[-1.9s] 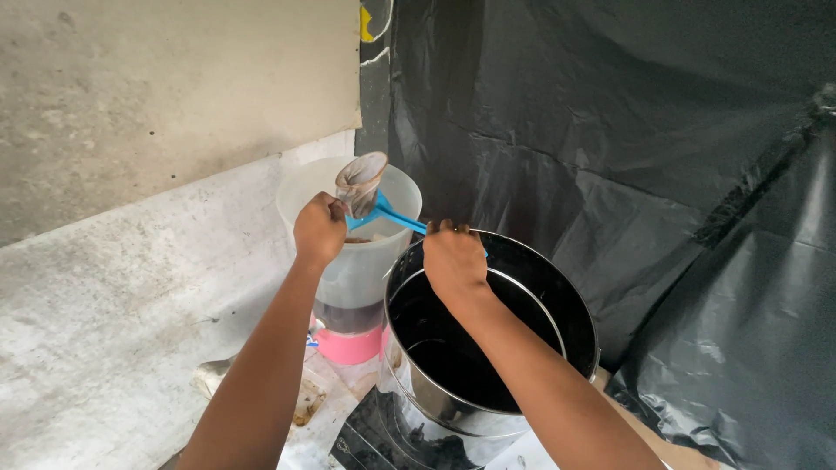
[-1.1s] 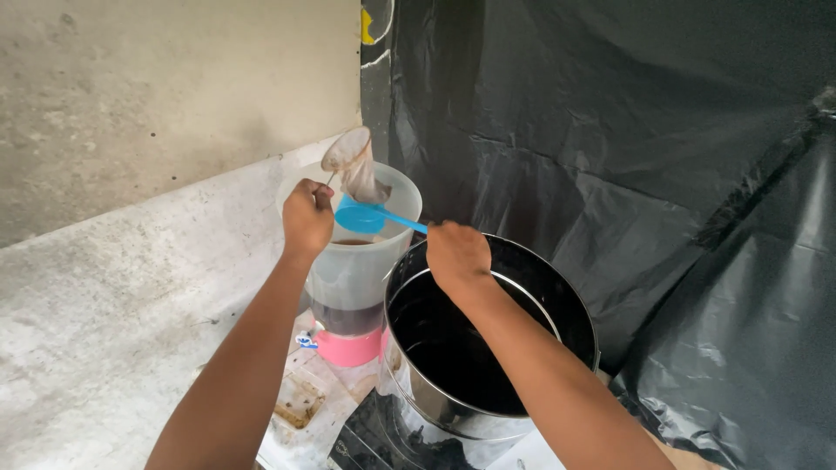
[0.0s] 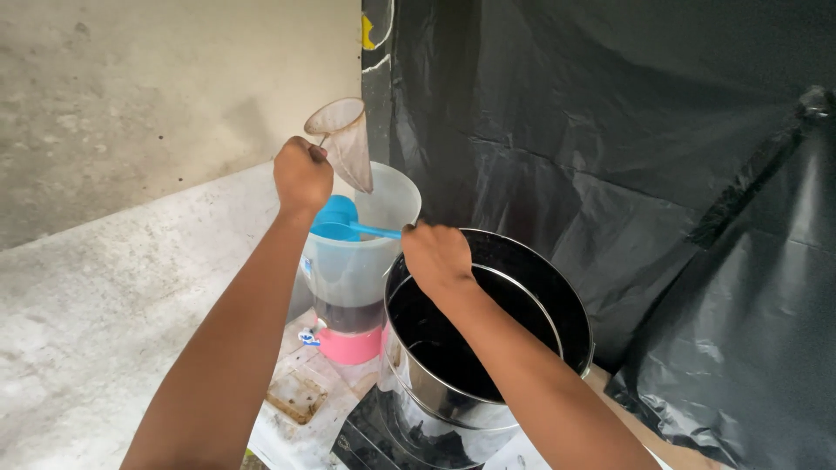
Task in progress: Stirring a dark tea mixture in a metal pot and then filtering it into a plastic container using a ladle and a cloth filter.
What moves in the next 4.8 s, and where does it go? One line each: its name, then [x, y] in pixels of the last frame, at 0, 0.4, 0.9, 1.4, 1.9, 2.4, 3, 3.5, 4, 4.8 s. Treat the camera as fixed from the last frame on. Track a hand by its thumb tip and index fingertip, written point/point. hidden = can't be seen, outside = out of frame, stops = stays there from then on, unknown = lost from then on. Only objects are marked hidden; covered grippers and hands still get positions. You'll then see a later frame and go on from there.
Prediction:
cloth filter with wire handle: [344, 141] [340, 146] [343, 157] [342, 158] [345, 167] [345, 178] [350, 187] [349, 192] stops
blue plastic ladle: [354, 226] [366, 220] [388, 208] [388, 196] [391, 197] [391, 198] stops
left hand: [312, 152]/[319, 157] [306, 158]/[312, 165] [311, 173]/[314, 182] [309, 177]/[316, 183] [315, 186]/[322, 192] [316, 202]/[324, 206] [321, 211]/[329, 215] [321, 218]/[329, 222] stops
right hand: [417, 240]/[421, 250] [425, 236]/[422, 242] [449, 230]/[447, 234] [457, 239]/[445, 225] [465, 239]/[450, 224] [463, 230]/[449, 218] [464, 219]/[453, 211] [457, 216]/[448, 209] [463, 217]/[450, 208] [466, 226]/[453, 215]

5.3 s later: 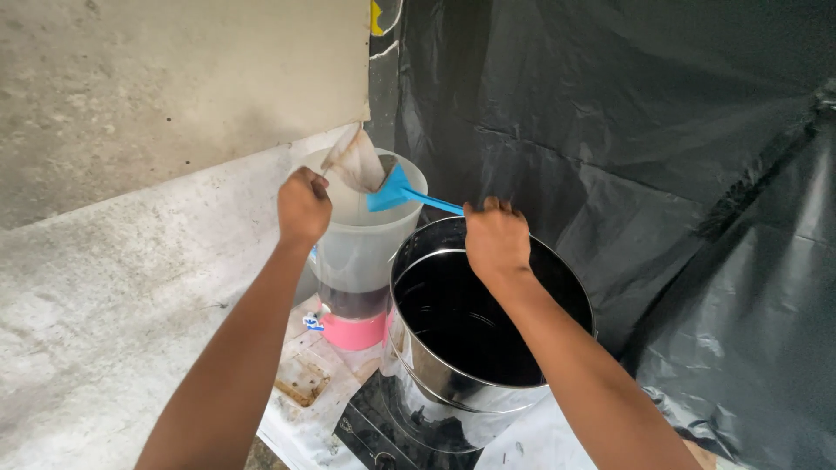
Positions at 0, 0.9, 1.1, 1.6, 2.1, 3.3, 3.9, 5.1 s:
cloth filter with wire handle: [355, 159] [340, 164] [349, 165] [364, 181] [380, 187] [363, 194] stops
blue plastic ladle: [406, 193] [442, 199] [465, 201] [502, 288] [497, 304] [465, 307] [488, 301] [440, 149]
left hand: [315, 180]/[322, 186] [310, 185]/[318, 188] [314, 185]/[322, 188] [332, 202]/[337, 204] [343, 209]/[347, 209] [341, 214]/[342, 219] [339, 215]/[341, 218] [345, 221]/[346, 206]
right hand: [479, 218]/[468, 210] [528, 240]/[528, 249] [564, 242]/[570, 256] [586, 311]/[594, 313] [576, 334]/[575, 343] [533, 327]/[542, 321] [570, 326]/[575, 324] [513, 156]/[529, 159]

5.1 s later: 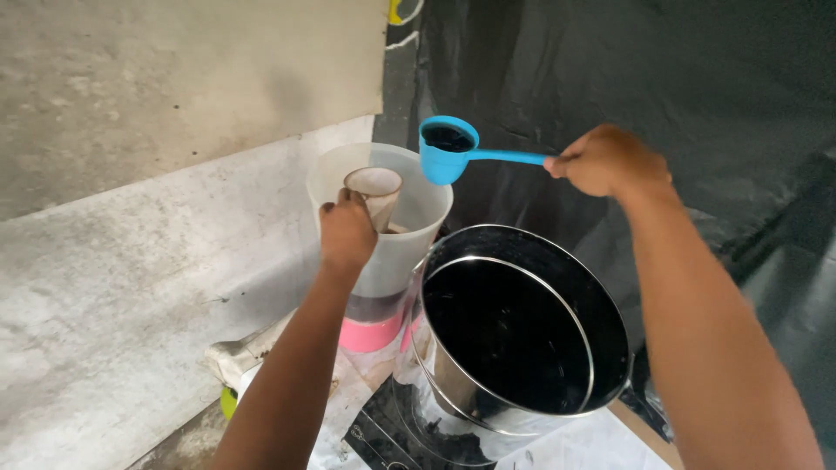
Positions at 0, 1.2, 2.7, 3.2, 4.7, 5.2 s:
blue plastic ladle: [468, 154] [421, 157] [431, 139] [515, 229] [485, 330] [479, 329]
left hand: [357, 222]/[358, 206] [355, 218]/[357, 206] [351, 222]/[353, 211] [341, 235]/[353, 219] [350, 222]/[355, 215] [350, 220]/[356, 213]
right hand: [548, 167]/[562, 169] [472, 186]/[490, 197] [497, 199]/[499, 193] [626, 288]/[610, 307] [552, 354]/[554, 359] [543, 344]/[556, 350]

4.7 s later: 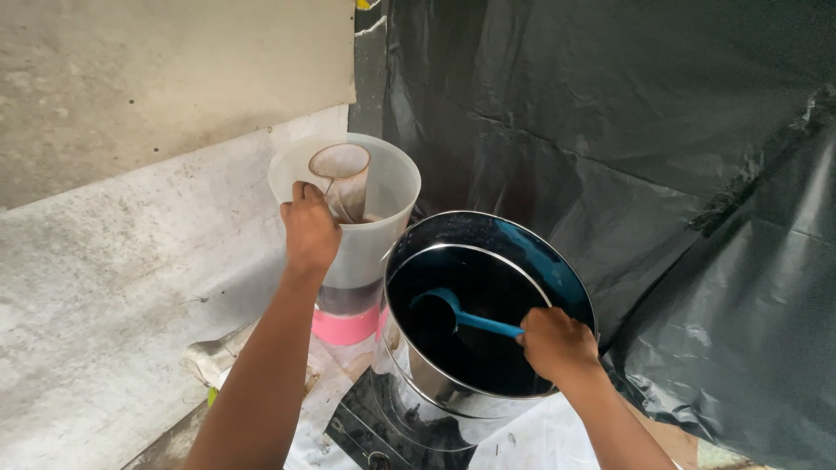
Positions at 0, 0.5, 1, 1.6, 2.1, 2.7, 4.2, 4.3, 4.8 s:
blue plastic ladle: [458, 317] [451, 317] [457, 300] [481, 266] [457, 160] [409, 123] [375, 142] [373, 141] [415, 141]
right hand: [525, 338]/[528, 343] [513, 329]/[528, 334] [532, 318]/[548, 313] [581, 280]/[598, 283] [562, 162]/[573, 188] [473, 143]/[487, 143] [442, 182]/[451, 171] [443, 184]/[452, 176] [467, 204]/[482, 205]

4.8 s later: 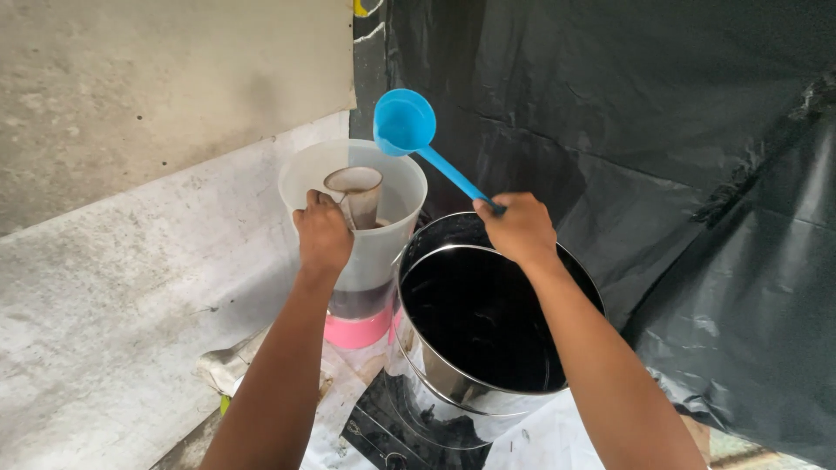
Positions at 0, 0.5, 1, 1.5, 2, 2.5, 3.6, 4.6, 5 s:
cloth filter with wire handle: [357, 193] [352, 186] [340, 168] [344, 131] [352, 135] [346, 135] [341, 172] [350, 167] [351, 171]
blue plastic ladle: [422, 146] [443, 176] [430, 194] [382, 213] [364, 214] [372, 199] [387, 200] [393, 194] [392, 195]
left hand: [335, 224]/[333, 212] [332, 219]/[329, 205] [317, 195]/[315, 186] [315, 138]/[312, 146] [325, 137]/[322, 140] [306, 144]/[307, 150] [308, 206]/[301, 206] [320, 211]/[314, 210] [321, 214]/[315, 212]
right hand: [475, 206]/[489, 206] [499, 250]/[503, 261] [492, 264]/[496, 261] [472, 244]/[463, 237] [428, 225]/[424, 228] [437, 214]/[436, 218] [451, 215]/[448, 217] [449, 239]/[442, 214] [447, 238]/[441, 215]

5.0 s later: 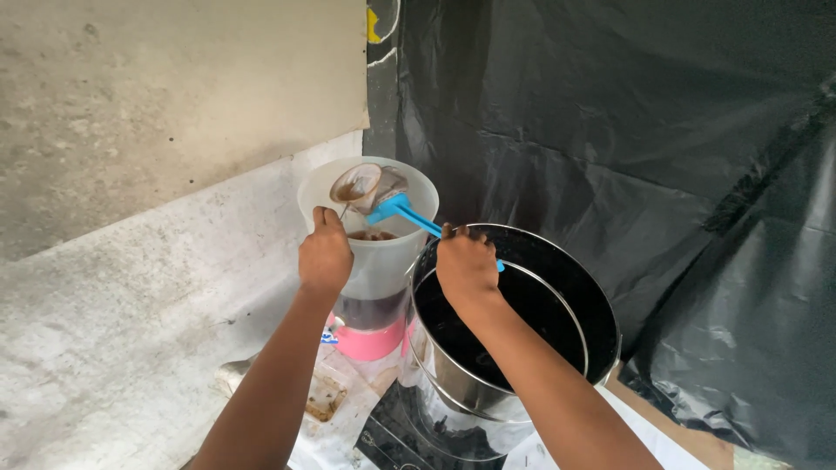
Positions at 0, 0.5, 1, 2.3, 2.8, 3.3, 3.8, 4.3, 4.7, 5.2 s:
cloth filter with wire handle: [364, 188] [366, 191] [359, 194] [363, 194] [365, 170] [355, 157] [356, 142] [357, 145] [348, 146] [370, 150]
blue plastic ladle: [404, 210] [403, 212] [400, 211] [413, 209] [418, 215] [420, 212] [389, 230] [401, 225] [425, 208] [396, 213]
left hand: [336, 229]/[331, 227] [334, 232]/[332, 230] [333, 231]/[332, 224] [328, 231]/[327, 219] [328, 207]/[328, 190] [320, 190]/[320, 174] [333, 173]/[331, 158] [319, 153]/[319, 144] [315, 151]/[315, 145] [335, 163]/[336, 157]
right hand: [457, 251]/[451, 230] [456, 251]/[450, 231] [453, 248]/[448, 228] [462, 220]/[455, 213] [455, 204]/[459, 208] [467, 208]/[463, 204] [468, 234]/[460, 246] [472, 225]/[476, 241] [470, 204]/[479, 214] [442, 214]/[449, 220]

